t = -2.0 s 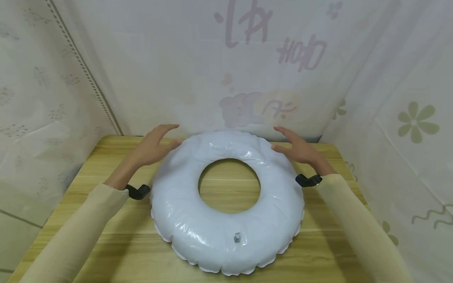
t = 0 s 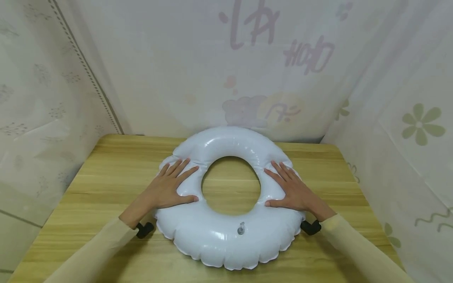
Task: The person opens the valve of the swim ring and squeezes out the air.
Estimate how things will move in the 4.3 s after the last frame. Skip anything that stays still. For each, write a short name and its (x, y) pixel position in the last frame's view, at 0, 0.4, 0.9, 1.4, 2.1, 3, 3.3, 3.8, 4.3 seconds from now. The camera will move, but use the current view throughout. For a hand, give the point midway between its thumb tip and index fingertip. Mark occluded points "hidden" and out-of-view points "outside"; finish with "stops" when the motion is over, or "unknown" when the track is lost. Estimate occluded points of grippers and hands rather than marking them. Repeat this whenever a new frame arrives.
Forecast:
right hand: (261, 187) (261, 187) (261, 188) (260, 188) (266, 185) (264, 201) stops

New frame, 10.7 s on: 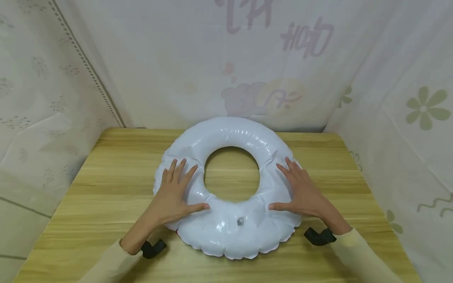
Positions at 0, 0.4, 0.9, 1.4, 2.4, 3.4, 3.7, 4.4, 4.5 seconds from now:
right hand: (269, 187) (258, 200) unknown

